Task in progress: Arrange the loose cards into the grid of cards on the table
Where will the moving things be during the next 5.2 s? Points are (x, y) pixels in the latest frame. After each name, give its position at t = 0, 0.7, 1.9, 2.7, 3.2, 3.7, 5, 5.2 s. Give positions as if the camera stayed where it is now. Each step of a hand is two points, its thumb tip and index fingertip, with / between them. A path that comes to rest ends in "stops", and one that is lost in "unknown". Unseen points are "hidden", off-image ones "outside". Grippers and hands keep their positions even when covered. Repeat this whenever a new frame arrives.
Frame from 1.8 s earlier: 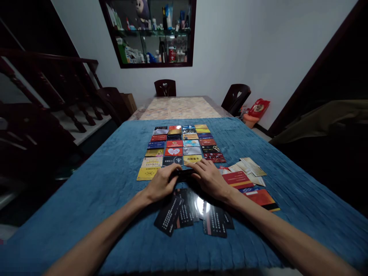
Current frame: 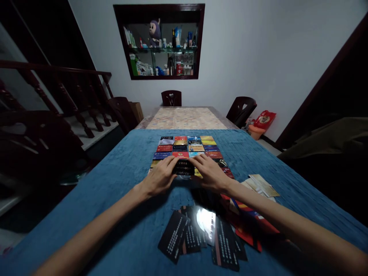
black card with white text: (184, 167) (172, 133) (172, 134) (168, 138) stops
left hand: (174, 174)/(182, 160) (166, 139)/(171, 131) (167, 138)/(169, 135) unknown
right hand: (192, 175)/(185, 161) (178, 138)/(176, 131) (176, 139)/(175, 133) (175, 139)/(172, 137) (175, 140)/(170, 138) (175, 140)/(170, 139) (183, 152)/(181, 152) (188, 159)/(187, 159)

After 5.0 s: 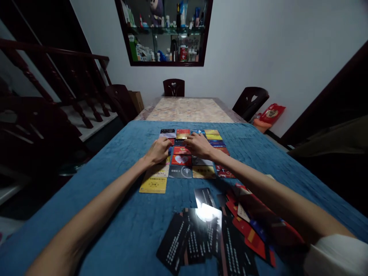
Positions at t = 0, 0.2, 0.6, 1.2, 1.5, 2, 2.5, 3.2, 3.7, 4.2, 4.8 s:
black card with white text: (174, 242) (174, 242) (174, 242) (174, 242) (172, 246) (182, 223) (183, 220) (182, 218) (185, 208) (192, 190) (190, 187)
left hand: (168, 147)/(172, 148) (176, 158)/(180, 158) (179, 181)/(185, 183) (176, 186)/(182, 191) (175, 185)/(183, 190) (176, 188)/(183, 192) (184, 196)/(187, 199) (186, 197)/(188, 201) (189, 212)/(186, 212) (186, 196)/(188, 195) (186, 194)/(191, 184)
right hand: (186, 147)/(184, 146) (191, 155)/(189, 155) (192, 192)/(191, 193) (184, 237)/(172, 222) (181, 257)/(170, 229) (187, 237)/(184, 211) (191, 235)/(188, 211) (189, 224)/(190, 211) (194, 204)/(198, 204) (201, 194)/(193, 183) (201, 191)/(192, 181)

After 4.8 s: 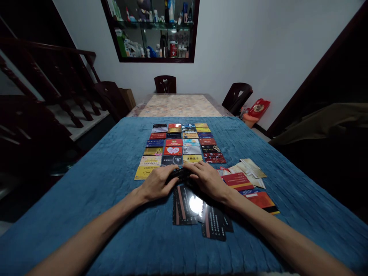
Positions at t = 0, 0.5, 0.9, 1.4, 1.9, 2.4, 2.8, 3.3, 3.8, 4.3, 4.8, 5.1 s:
black card with white text: (181, 173) (178, 172) (177, 170) (184, 170) (183, 169) (182, 168) (181, 167) (182, 164) (170, 138) (158, 122) stops
left hand: (176, 178)/(181, 169) (177, 172)/(181, 171) (177, 173)/(177, 173) (174, 173)/(180, 162) (173, 172)/(179, 164) (173, 172)/(177, 162) (173, 173)/(176, 160) (170, 172)/(176, 154) (160, 147)/(165, 132) (150, 128)/(154, 118) (152, 124)/(155, 119) (154, 126)/(157, 123)
right hand: (190, 176)/(182, 167) (191, 173)/(184, 159) (190, 174)/(186, 172) (195, 168)/(188, 166) (190, 174)/(186, 162) (191, 173)/(186, 160) (193, 171)/(187, 158) (193, 170)/(187, 155) (181, 144)/(174, 134) (167, 127)/(163, 118) (166, 124)/(162, 118) (166, 126)/(163, 121)

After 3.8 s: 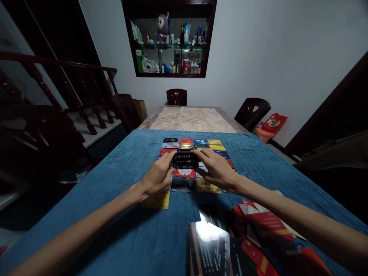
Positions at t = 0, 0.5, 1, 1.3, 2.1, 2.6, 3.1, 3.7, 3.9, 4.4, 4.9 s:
black card with white text: (186, 159) (171, 137) (170, 135) (171, 136) (172, 140) stops
left hand: (173, 168)/(180, 152) (162, 143)/(167, 133) (163, 138)/(167, 133) (165, 139)/(168, 136) (165, 142)/(167, 142) (165, 142)/(169, 140) (165, 142)/(168, 140) (164, 142)/(169, 140) (165, 147)/(172, 146) (178, 171)/(188, 172) (226, 207)/(238, 212)
right hand: (196, 167)/(189, 154) (180, 143)/(176, 133) (178, 138)/(175, 132) (178, 140)/(175, 135) (178, 141)/(176, 139) (178, 141)/(176, 139) (178, 141)/(176, 139) (180, 141)/(181, 140) (183, 148)/(184, 146) (201, 173)/(204, 174) (237, 188)/(245, 192)

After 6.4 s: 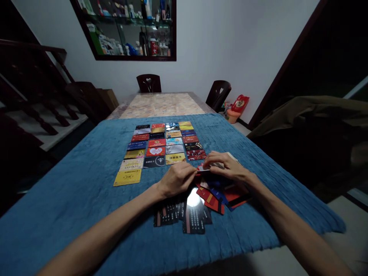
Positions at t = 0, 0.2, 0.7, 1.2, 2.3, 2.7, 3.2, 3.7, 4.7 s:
red card with gold text: (204, 170) (202, 171) (204, 172) (201, 168) (194, 164) (192, 164) (191, 164) (189, 163) (156, 139)
left hand: (196, 174)/(198, 176) (194, 170)/(196, 172) (193, 170)/(195, 174) (190, 163)/(191, 168) (185, 167)/(191, 158) (180, 174)/(186, 157) (181, 173)/(187, 158) (177, 170)/(184, 154) (148, 145)/(153, 133)
right hand: (207, 170)/(205, 171) (206, 173)/(205, 171) (205, 180)/(204, 175) (209, 186)/(197, 170) (202, 164)/(201, 164) (201, 163)/(200, 161) (200, 164)/(200, 157) (199, 170)/(194, 154) (164, 144)/(159, 133)

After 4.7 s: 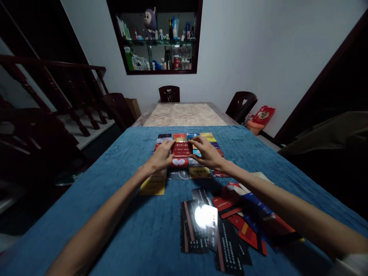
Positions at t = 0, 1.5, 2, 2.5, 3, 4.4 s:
red card with gold text: (182, 149) (164, 146) stops
left hand: (173, 154)/(178, 142) (159, 148)/(160, 150) (158, 149)/(160, 150) (159, 149)/(161, 149) (159, 149)/(161, 149) (158, 146)/(159, 143)
right hand: (189, 155)/(185, 143) (168, 149)/(169, 146) (166, 147)/(169, 146) (162, 144)/(164, 145) (169, 140)/(169, 140) (184, 142)/(179, 141)

